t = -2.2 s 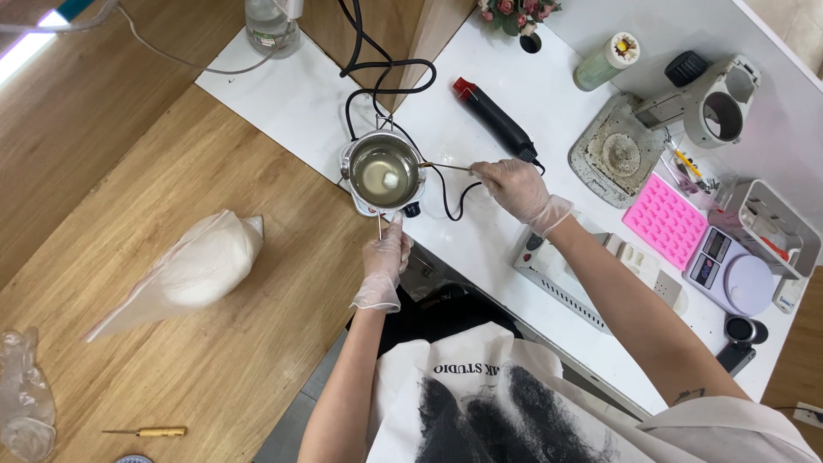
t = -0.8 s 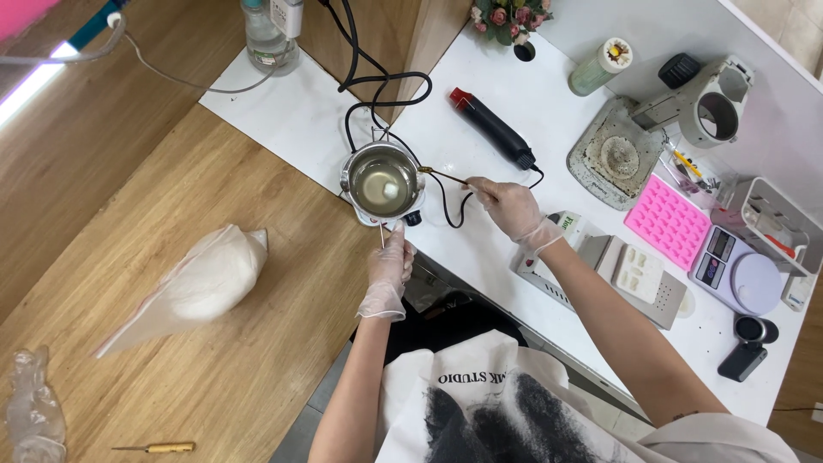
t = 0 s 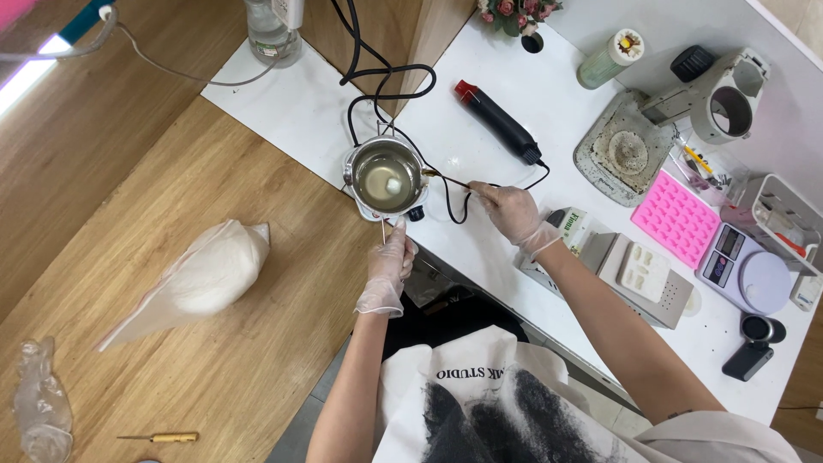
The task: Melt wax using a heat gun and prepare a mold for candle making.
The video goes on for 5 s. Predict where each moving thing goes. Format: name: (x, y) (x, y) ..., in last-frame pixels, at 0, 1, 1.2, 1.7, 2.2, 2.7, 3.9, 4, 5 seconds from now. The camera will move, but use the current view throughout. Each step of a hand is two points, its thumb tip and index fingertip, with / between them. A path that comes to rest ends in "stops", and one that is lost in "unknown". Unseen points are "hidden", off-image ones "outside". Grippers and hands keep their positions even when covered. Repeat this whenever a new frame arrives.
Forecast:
gold stirring spoon: (451, 180) (436, 170) (434, 166) (429, 175) (428, 159) (417, 189) (432, 176) (434, 174) (424, 169)
right hand: (480, 199)/(469, 184) (465, 186)/(457, 175) (464, 179)/(456, 168) (473, 181)/(477, 181) (454, 158)/(457, 167) (438, 187)/(441, 195) (454, 192)/(448, 195) (457, 192)/(452, 192) (448, 181)/(447, 178)

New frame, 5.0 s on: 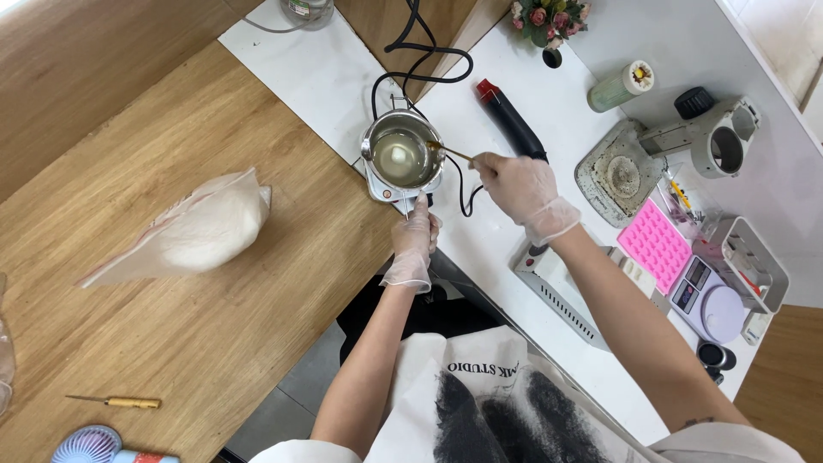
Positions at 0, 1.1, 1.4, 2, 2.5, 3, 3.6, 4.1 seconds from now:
gold stirring spoon: (455, 153) (463, 156) (459, 167) (470, 154) (461, 154) (422, 168) (440, 154) (433, 156)
right hand: (480, 168)/(476, 166) (493, 176)/(481, 166) (481, 189)/(469, 185) (500, 173)/(488, 166) (493, 163)/(486, 164) (439, 170)/(443, 176) (465, 148)/(464, 151) (451, 148)/(458, 157)

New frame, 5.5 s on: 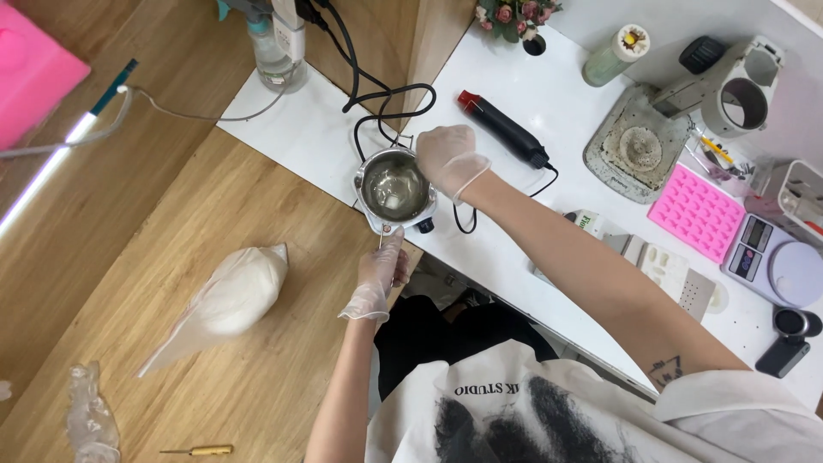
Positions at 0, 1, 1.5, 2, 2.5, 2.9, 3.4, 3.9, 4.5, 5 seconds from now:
steel melting pot with wire handle: (393, 188) (468, 180) stops
gold stirring spoon: (408, 167) (477, 179) stops
left hand: (399, 229)/(403, 261) (390, 229)/(356, 234) (538, 244)/(511, 244) outside outside outside/(820, 396) (765, 299)/(753, 337) (741, 289)/(734, 325) (725, 302)/(727, 337) (718, 326)/(723, 358)
right hand: (434, 173)/(437, 172) (477, 174)/(502, 135) (685, 327)/(687, 302) (799, 362)/(801, 336) (738, 297)/(747, 274) (714, 276)/(705, 263) (711, 262)/(697, 266) (712, 266)/(699, 270) (706, 262)/(693, 261) (697, 254)/(683, 253)

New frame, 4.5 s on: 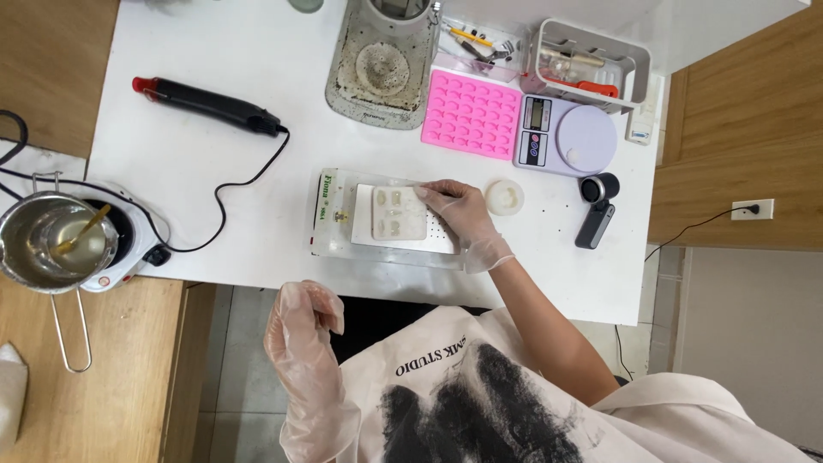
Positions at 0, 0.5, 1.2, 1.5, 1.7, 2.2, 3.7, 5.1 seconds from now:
translucent white rectangular mold: (399, 213) (387, 209) (393, 196) stops
yellow-handled craft tool: (471, 37) (471, 37) (471, 37) (471, 37) (471, 37) (471, 37) (491, 104) (517, 45)
left hand: (290, 287)/(332, 311) (305, 309)/(345, 330) (383, 306)/(420, 316) (346, 337)/(379, 343) unknown
right hand: (420, 191)/(419, 191) (406, 188)/(406, 188) (416, 171)/(411, 177) (488, 57)/(484, 54) (485, 28)/(482, 25) (475, 29)/(474, 24) (475, 112)/(472, 118) (500, 55)/(504, 55)

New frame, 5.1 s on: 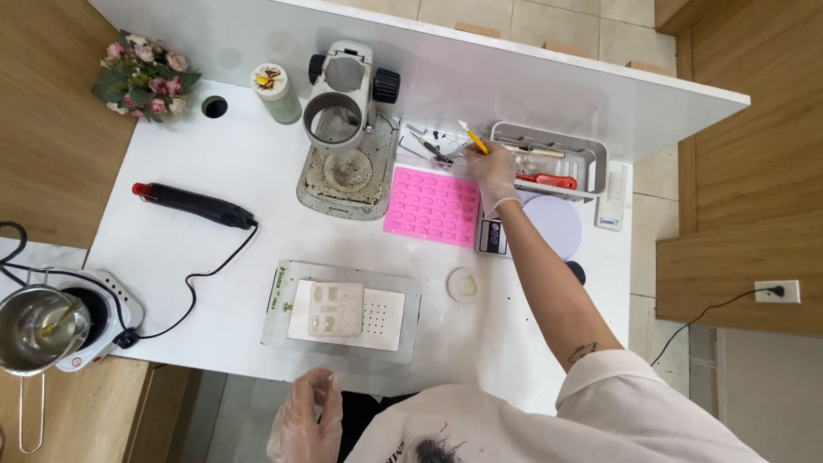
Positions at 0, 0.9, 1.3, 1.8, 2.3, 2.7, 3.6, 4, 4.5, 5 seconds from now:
translucent white rectangular mold: (336, 310) (346, 302) (343, 321) (329, 333) (341, 326) (333, 325) (310, 295) stops
yellow-handled craft tool: (477, 141) (461, 316) (448, 362) (452, 386) (427, 406) (417, 368) (435, 141) (410, 140) stops
black handheld device with round head: (576, 274) (576, 274) (576, 274) (576, 274) (576, 274) (576, 274) (576, 274) (576, 274) (540, 274) (539, 278)
left hand: (336, 385)/(323, 374) (382, 314)/(328, 276) (370, 337)/(332, 287) (349, 396)/(329, 368) (366, 378)/(353, 334) (356, 361)/(341, 323) (274, 384)/(264, 365) (271, 370)/(259, 356) (341, 338)/(331, 304) (360, 340)/(349, 308)
right hand: (461, 151)/(467, 149) (434, 305)/(431, 301) (415, 340)/(422, 344) (425, 355)/(428, 355) (404, 364)/(407, 364) (407, 342)/(409, 331) (445, 147)/(451, 146) (474, 148)/(482, 132) (524, 282)/(548, 289) (532, 285)/(532, 285)

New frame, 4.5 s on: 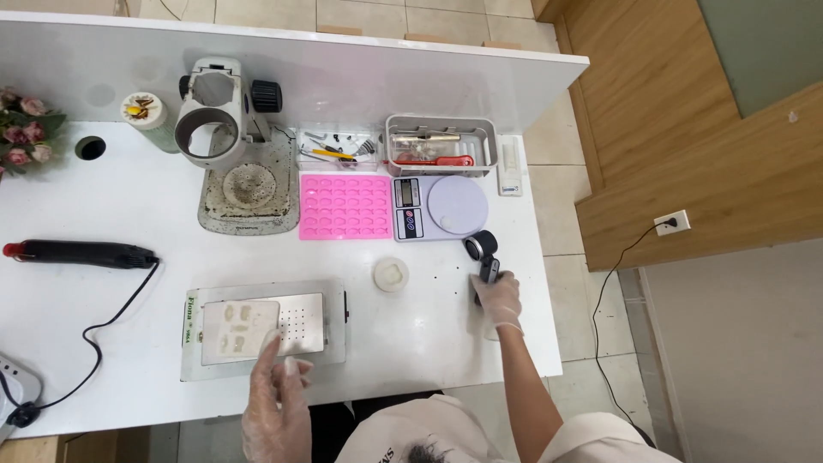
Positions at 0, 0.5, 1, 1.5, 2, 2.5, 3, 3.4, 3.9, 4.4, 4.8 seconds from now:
translucent white rectangular mold: (246, 329) (246, 329) (246, 329) (249, 353) (243, 348) (249, 348) (248, 347) stops
black handheld device with round head: (486, 264) (482, 275) (311, 334) (187, 392) (83, 457) (84, 451) (94, 437) (71, 439) (113, 423) (165, 395) (184, 391)
left hand: (293, 372)/(277, 340) (314, 369)/(296, 338) (204, 386)/(161, 362) (271, 384)/(226, 308) (270, 373)/(228, 315) (275, 375)/(232, 312) (273, 373)/(234, 312) stops
right hand: (474, 275)/(498, 277) (479, 275)/(479, 276) (369, 287)/(374, 282) (283, 345)/(298, 321) (283, 320)/(284, 330) (303, 306)/(305, 311) (299, 309)/(302, 311) (280, 317)/(284, 322) (277, 326)/(279, 324) (282, 332)/(285, 324) (283, 339)/(281, 329)

